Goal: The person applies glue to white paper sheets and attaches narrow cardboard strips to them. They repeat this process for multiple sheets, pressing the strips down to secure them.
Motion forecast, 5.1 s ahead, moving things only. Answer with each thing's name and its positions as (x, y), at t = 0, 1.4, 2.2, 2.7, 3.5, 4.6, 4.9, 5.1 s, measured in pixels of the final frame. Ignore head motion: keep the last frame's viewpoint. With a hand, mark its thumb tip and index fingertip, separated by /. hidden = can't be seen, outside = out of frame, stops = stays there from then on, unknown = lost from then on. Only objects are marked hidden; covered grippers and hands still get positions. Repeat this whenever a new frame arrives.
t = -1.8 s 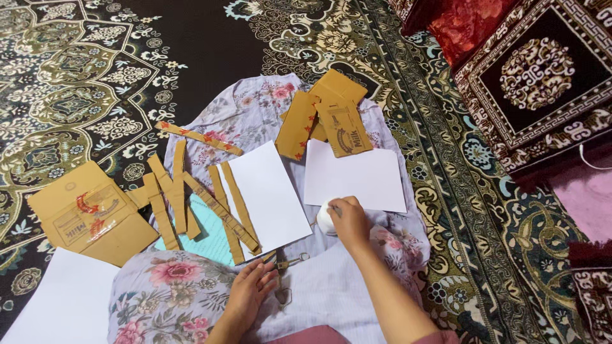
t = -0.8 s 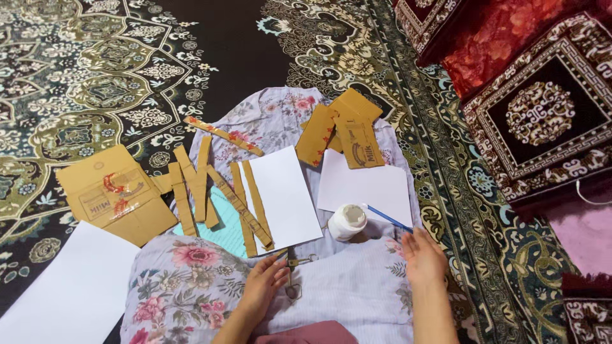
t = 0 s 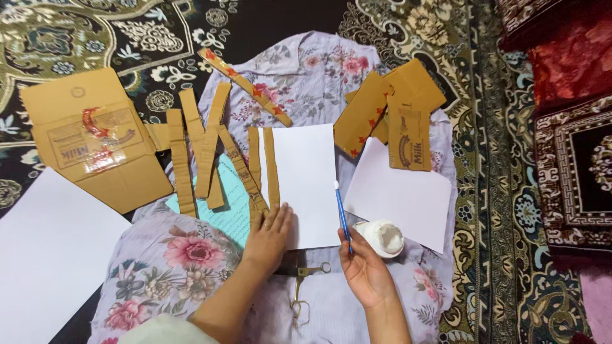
blue pen glue applicator: (342, 218) (323, 220) (326, 214) (315, 215) (304, 143) (296, 131) stops
white sheet with glued cardboard strips: (297, 186) (297, 186) (297, 186) (297, 191) (295, 199) stops
cardboard strip with black print: (244, 174) (245, 155) (249, 161) (245, 164) (238, 156) stops
left hand: (279, 244)/(288, 211) (254, 229)/(266, 190) (257, 210)/(249, 202) (270, 228)/(254, 213) (289, 191)/(275, 158) stops
right hand: (355, 243)/(349, 232) (336, 222)/(334, 221) (354, 219)/(347, 219) (339, 221)/(334, 221) (317, 149)/(314, 147) (301, 134)/(301, 132) stops

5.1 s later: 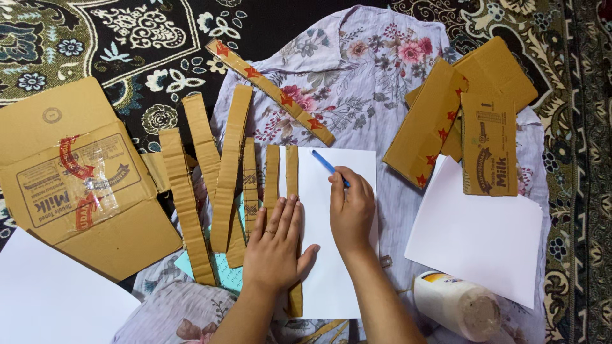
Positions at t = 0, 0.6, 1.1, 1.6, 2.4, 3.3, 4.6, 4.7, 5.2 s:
blue pen glue applicator: (331, 170) (331, 179) (332, 182) (332, 189) (328, 199) (327, 225) (326, 245) (325, 248) (323, 250)
left hand: (317, 244)/(296, 202) (317, 242)/(296, 201) (318, 242)/(296, 201) (317, 243)/(296, 201) (316, 245)/(297, 202) (306, 240)/(296, 205) stops
right hand: (337, 177)/(338, 171) (336, 190)/(339, 184) (337, 194)/(339, 186) (338, 207)/(340, 198) (334, 213)/(339, 201) (331, 243)/(333, 238) (327, 266)/(332, 263) (329, 269)/(332, 264) (328, 271)/(326, 270)

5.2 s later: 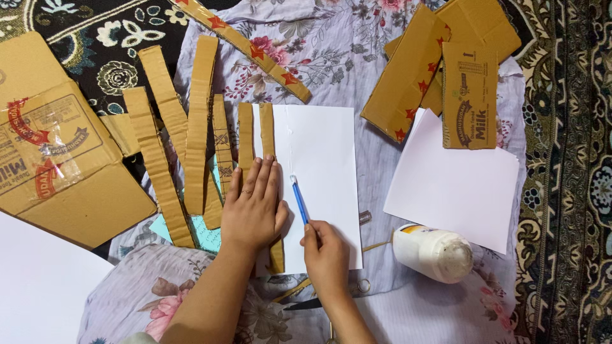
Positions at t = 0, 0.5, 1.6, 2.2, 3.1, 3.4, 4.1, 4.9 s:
blue pen glue applicator: (302, 207) (310, 209) (307, 228) (310, 236) (311, 227) (310, 215) (310, 226) (315, 245)
white sheet with glued cardboard strips: (302, 188) (300, 188) (299, 187) (300, 182) (293, 154) (292, 150) (291, 147) (289, 143)
left hand: (282, 200)/(271, 162) (280, 200)/(271, 163) (279, 200)/(270, 162) (280, 194)/(270, 157) (275, 169)/(262, 134) (274, 167)/(260, 131) (273, 163)/(258, 126) (272, 159)/(258, 123)
right hand: (307, 227)/(307, 227) (317, 231)/(315, 228) (313, 250)/(314, 250) (312, 260)/(316, 256) (314, 245)/(321, 244) (317, 235)/(320, 235) (323, 247)/(316, 251) (311, 267)/(327, 270)

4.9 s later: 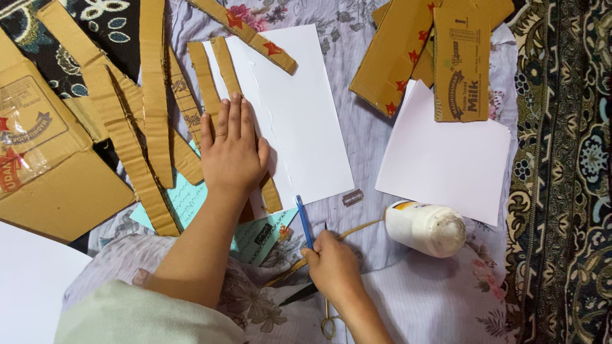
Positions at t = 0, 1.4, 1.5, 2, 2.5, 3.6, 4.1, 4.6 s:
blue pen glue applicator: (306, 226) (458, 269) (469, 275) (465, 282) stops
white sheet with glued cardboard strips: (274, 119) (287, 167) stops
cardboard strip with red stars: (228, 18) (228, 18) (228, 18) (228, 18) (228, 18) (228, 18) (220, 1) (281, 113)
wide plain cardboard strip: (129, 151) (129, 151) (129, 151) (129, 151) (129, 151) outside outside outside
left hand: (258, 139)/(241, 100) (217, 215)/(195, 174) (205, 251)/(179, 206) outside/(74, 318) (117, 333)/(77, 295) (124, 314)/(68, 274) (149, 282)/(102, 236) (165, 261)/(126, 213)
right hand: (303, 249)/(319, 251) (465, 290)/(474, 290) (480, 294)/(514, 286) (239, 270)/(249, 267) (159, 207)/(182, 206) (166, 141)/(166, 132) (289, 81)/(295, 77) (295, 195)/(307, 187)

